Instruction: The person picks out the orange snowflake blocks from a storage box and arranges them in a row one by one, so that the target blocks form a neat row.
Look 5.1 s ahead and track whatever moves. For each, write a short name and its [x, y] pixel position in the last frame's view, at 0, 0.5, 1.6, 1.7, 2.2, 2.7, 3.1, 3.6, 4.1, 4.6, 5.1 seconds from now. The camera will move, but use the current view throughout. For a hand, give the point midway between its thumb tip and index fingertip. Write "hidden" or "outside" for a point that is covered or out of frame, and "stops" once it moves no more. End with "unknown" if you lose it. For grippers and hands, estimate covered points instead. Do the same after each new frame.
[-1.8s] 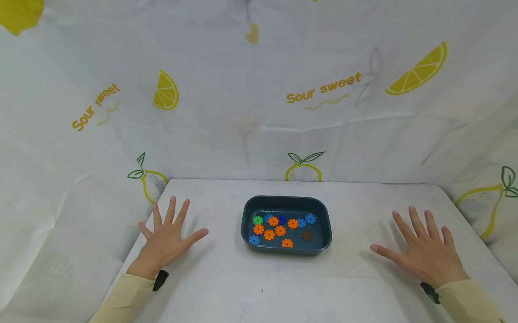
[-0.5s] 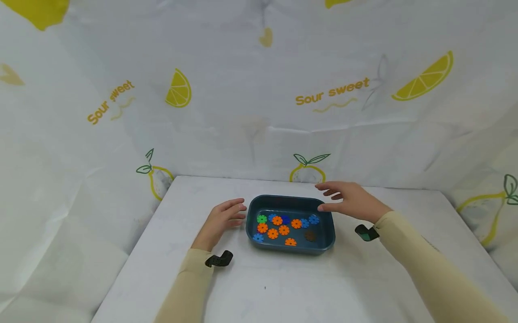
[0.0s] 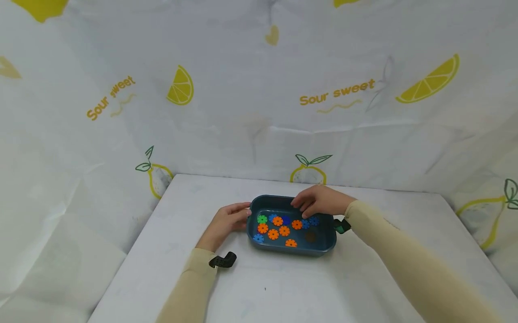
orange snowflake block: [297, 224] [297, 224] [296, 224] [296, 224] [295, 223] [305, 214] [330, 211] [355, 222] [355, 231] stops
right hand: [304, 211] [299, 220] [301, 228] [300, 228] [298, 227] [309, 217] [335, 214] [358, 225] [360, 234] stops

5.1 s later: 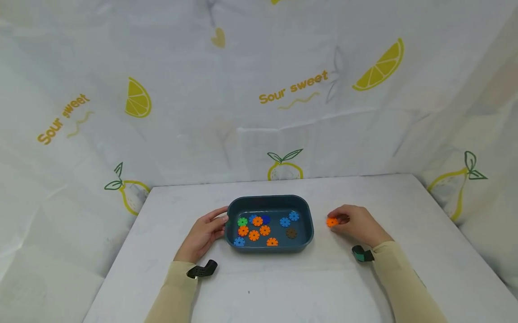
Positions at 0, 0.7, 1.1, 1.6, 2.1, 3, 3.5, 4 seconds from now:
orange snowflake block: [257, 221] [257, 221] [257, 221] [257, 221] [257, 221] [256, 220] [259, 215] [284, 208]
right hand: [337, 225] [338, 224] [342, 223] [323, 203] [275, 201] [259, 222] [262, 218] [287, 209]

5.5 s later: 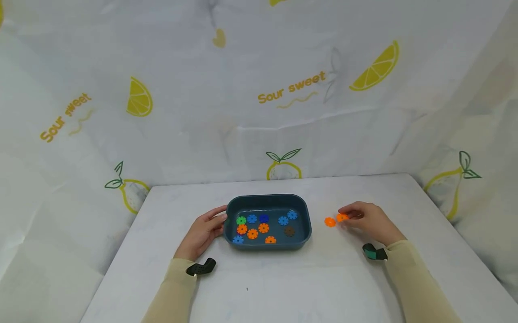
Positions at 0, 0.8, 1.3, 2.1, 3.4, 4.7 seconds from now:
right hand: [348, 218] [346, 221] [344, 221] [345, 220] [267, 219] [265, 225]

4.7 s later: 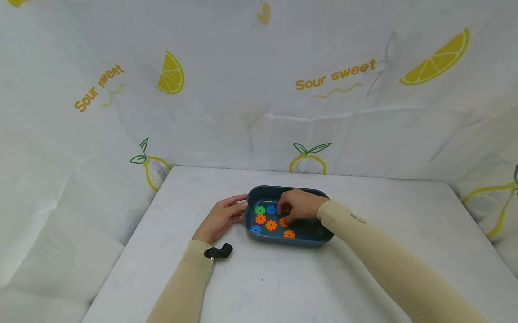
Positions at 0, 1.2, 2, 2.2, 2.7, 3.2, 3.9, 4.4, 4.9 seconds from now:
orange snowflake block: [284, 222] [286, 225] [282, 221] [282, 221] [280, 215] [295, 207] [347, 203] [374, 215] [382, 222]
right hand: [287, 221] [288, 221] [286, 223] [286, 223] [285, 218] [300, 210] [354, 207] [380, 217] [387, 224]

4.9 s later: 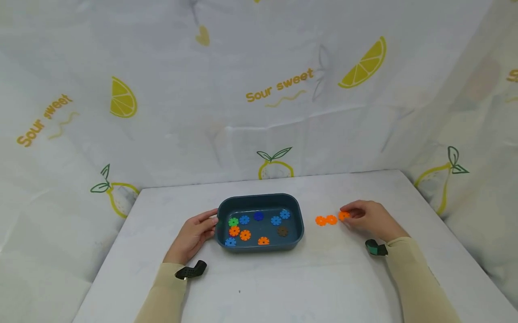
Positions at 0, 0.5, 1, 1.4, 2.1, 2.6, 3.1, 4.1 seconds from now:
right hand: [349, 217] [348, 218] [347, 219] [348, 220] [332, 204] [273, 207] [260, 237] [261, 239]

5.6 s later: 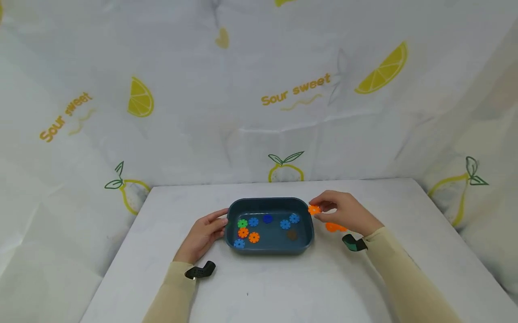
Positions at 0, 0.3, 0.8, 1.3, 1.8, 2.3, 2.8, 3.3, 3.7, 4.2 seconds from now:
orange snowflake block: [314, 210] [340, 211] [363, 215] [368, 220] [365, 222] stops
right hand: [319, 212] [344, 214] [367, 218] [372, 222] [370, 224] [369, 224] [369, 224] [369, 224] [369, 223] [338, 204]

